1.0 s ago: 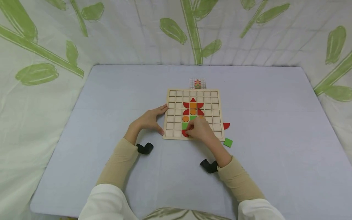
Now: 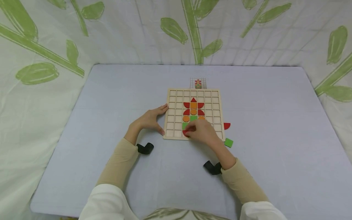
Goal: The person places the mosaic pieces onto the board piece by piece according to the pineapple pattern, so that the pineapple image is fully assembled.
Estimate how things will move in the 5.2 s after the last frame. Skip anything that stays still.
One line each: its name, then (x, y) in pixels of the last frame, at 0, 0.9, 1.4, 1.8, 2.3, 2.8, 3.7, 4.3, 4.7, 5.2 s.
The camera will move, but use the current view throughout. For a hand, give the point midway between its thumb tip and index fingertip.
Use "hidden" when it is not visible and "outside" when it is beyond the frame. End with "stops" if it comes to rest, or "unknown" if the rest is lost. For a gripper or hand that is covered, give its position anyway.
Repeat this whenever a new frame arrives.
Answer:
green square mosaic piece: (229, 143) (228, 142) (229, 134) (216, 133) (202, 133) (194, 134) stops
right hand: (185, 133) (226, 144) (226, 136) (213, 134) (197, 135) (190, 135) (190, 135) (218, 124) (226, 128) (226, 129)

